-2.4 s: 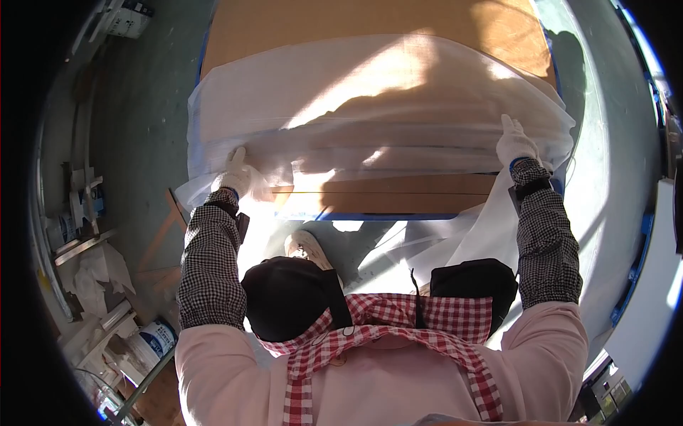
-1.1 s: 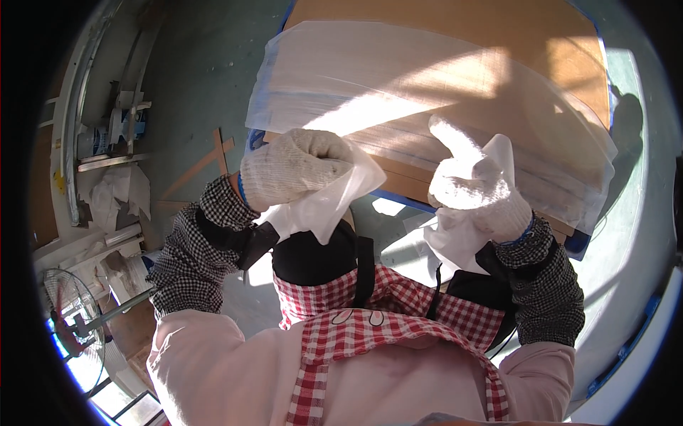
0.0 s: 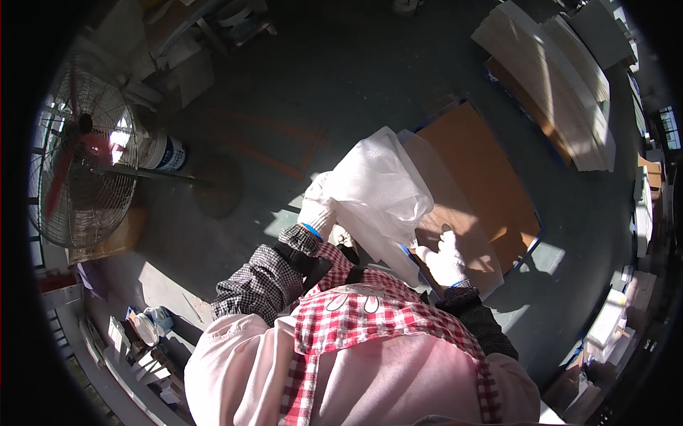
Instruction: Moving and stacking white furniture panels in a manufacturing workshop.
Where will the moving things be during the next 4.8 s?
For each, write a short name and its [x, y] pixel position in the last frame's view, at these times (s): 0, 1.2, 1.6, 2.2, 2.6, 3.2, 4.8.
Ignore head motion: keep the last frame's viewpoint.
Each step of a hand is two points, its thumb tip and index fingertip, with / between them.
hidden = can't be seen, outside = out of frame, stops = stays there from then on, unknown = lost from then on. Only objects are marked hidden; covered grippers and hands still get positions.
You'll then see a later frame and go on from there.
small white foam sheet offcut: [379, 192] [258, 14] outside outside outside outside hidden
curved white panel with drilled holes: hidden outside outside outside outside outside [342, 57]
left hand: [335, 184]/[341, 178] [245, 10]/[253, 12] outside outside [166, 19]/[159, 29] [168, 21]/[174, 28] outside
right hand: [418, 249]/[444, 229] [252, 10]/[253, 5] outside outside outside outside [298, 251]/[300, 274]

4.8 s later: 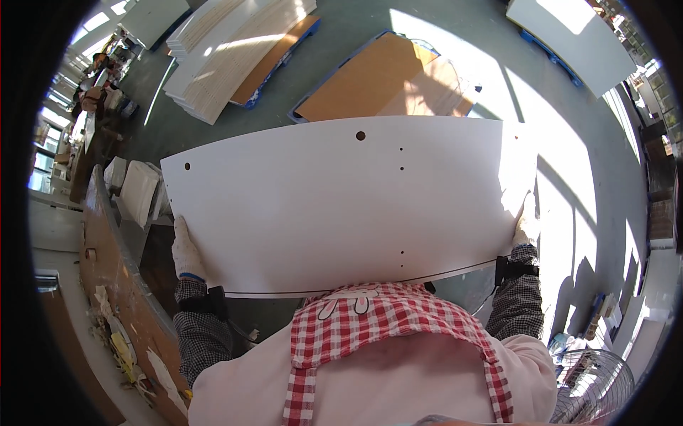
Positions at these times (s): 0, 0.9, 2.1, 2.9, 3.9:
curved white panel with drilled holes: [361, 208] [490, 127] [454, 115] [422, 123] [420, 135]
left hand: [177, 216]/[195, 220] [348, 103]/[344, 110] [391, 169]/[389, 183] [377, 166]/[372, 174] [376, 168]/[370, 186]
right hand: [519, 209]/[529, 205] [577, 155]/[570, 161] [494, 72]/[499, 84] [457, 71]/[458, 78] [452, 76]/[455, 82]

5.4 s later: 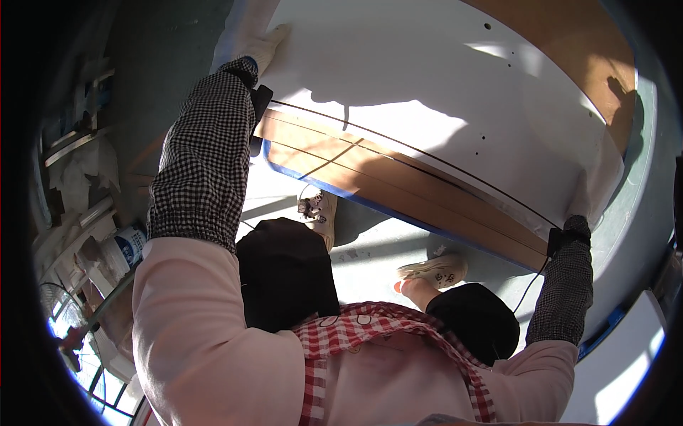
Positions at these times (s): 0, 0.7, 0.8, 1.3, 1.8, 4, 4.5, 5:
curved white panel with drilled holes: [438, 101] [438, 89] [424, 83] [435, 83] [432, 84] [410, 109] [444, 117] [451, 114]
long translucent foam sheet: [240, 30] [240, 30] [240, 30] [240, 30] [233, 47] [226, 87] [257, 42] [257, 42]
left hand: [286, 24]/[278, 29] [265, 94]/[264, 99] [241, 95]/[242, 104] [248, 86]/[247, 93] [234, 79]/[234, 82] [246, 138]/[241, 136] [269, 76]/[270, 84] [272, 58]/[276, 72]
right hand: [584, 169]/[574, 178] [595, 173]/[579, 182] [587, 163]/[570, 171] [593, 170]/[579, 178] [593, 170]/[577, 178] [582, 175]/[571, 185] [584, 186]/[573, 194] [585, 181]/[569, 193]

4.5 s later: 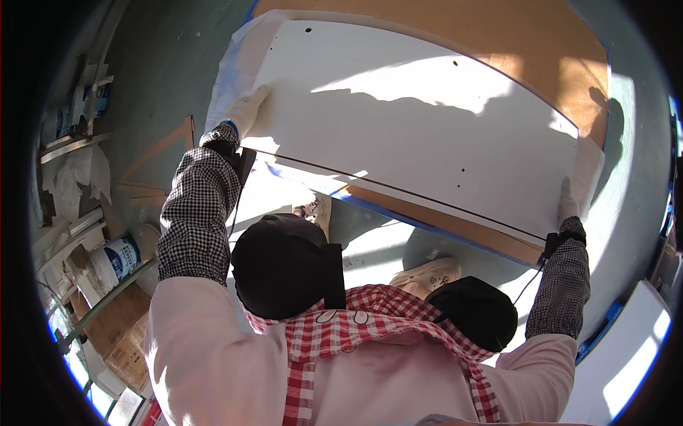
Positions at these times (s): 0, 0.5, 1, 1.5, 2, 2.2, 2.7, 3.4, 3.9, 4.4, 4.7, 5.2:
left hand: [255, 90]/[256, 99] [258, 73]/[261, 87] [263, 77]/[263, 91] [270, 61]/[262, 76] [267, 69]/[263, 86] [264, 72]/[267, 88] [259, 78]/[245, 88] [266, 59]/[247, 62] [255, 149]/[248, 117] [258, 150]/[242, 124] [258, 149]/[244, 128] [258, 103]/[249, 101]
right hand: [564, 176]/[554, 187] [564, 169]/[550, 184] [551, 172]/[540, 186] [546, 174]/[542, 183] [550, 173]/[544, 177] [547, 173]/[544, 181] [537, 172]/[537, 181] [545, 176]/[545, 184] [525, 237]/[538, 223] [517, 228]/[534, 219] [518, 226]/[537, 221] [524, 214]/[537, 210]

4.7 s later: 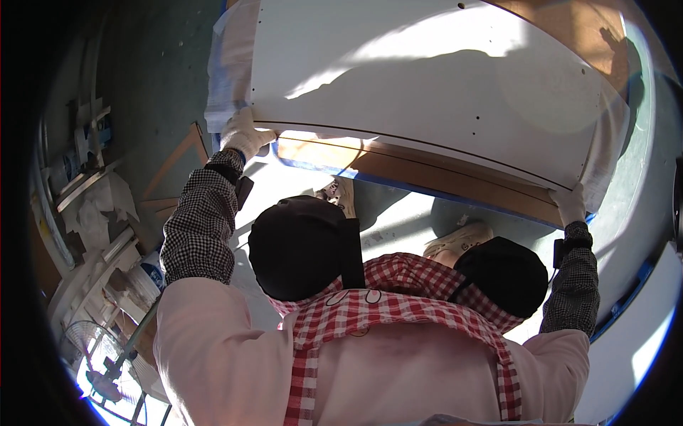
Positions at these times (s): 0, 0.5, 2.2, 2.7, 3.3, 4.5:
curved white panel with drilled holes: [427, 80] [446, 83] [433, 70] stops
left hand: [272, 134]/[253, 116] [263, 88]/[254, 87] [373, 65]/[353, 33] [511, 101]/[513, 56] [250, 248]/[237, 243] [182, 295]/[191, 282]
right hand: [553, 189]/[572, 183] [559, 177]/[572, 171] [555, 99]/[582, 97] [531, 138]/[558, 119] [520, 279]/[528, 279] [420, 304]/[458, 280]

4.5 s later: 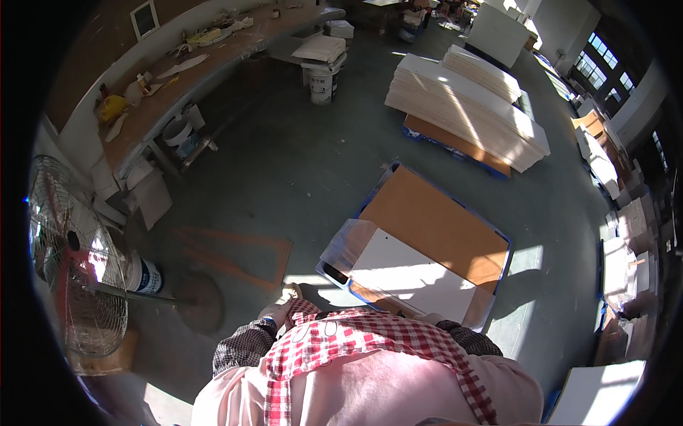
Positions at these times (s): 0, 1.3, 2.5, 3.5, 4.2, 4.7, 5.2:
left hand: [289, 308]/[288, 308] [217, 200]/[215, 201] [304, 76]/[303, 80] [361, 40]/[361, 44] [417, 30]/[417, 32] [459, 59]/[466, 61] [453, 64]/[462, 70]
right hand: [414, 317]/[419, 322] [344, 173]/[349, 183] [372, 112]/[373, 115] [401, 70]/[401, 75] [413, 65]/[408, 70] [375, 57]/[370, 59] [392, 43]/[390, 42]

